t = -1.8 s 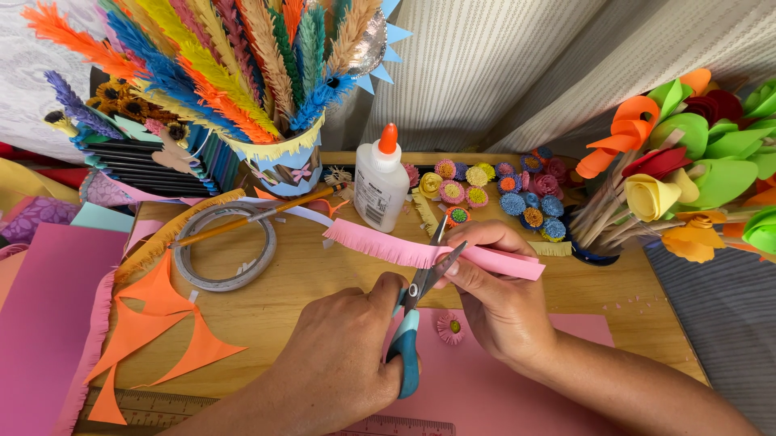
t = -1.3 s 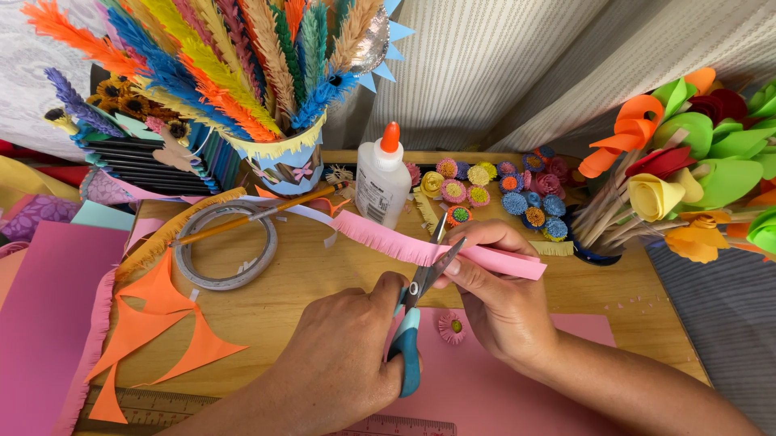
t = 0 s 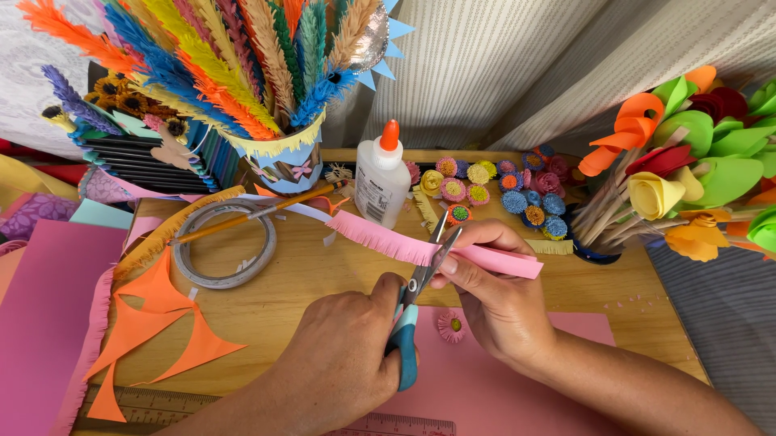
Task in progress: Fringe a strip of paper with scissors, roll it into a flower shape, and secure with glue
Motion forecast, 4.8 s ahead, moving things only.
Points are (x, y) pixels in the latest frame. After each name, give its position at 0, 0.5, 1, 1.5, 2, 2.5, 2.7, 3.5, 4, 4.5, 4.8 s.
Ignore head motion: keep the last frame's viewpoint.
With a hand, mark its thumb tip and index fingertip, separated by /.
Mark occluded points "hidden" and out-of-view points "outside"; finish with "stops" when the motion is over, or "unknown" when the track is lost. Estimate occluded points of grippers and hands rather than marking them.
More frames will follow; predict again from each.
left hand: (389, 345)/(385, 320) (389, 352)/(394, 303) (392, 348)/(392, 307) stops

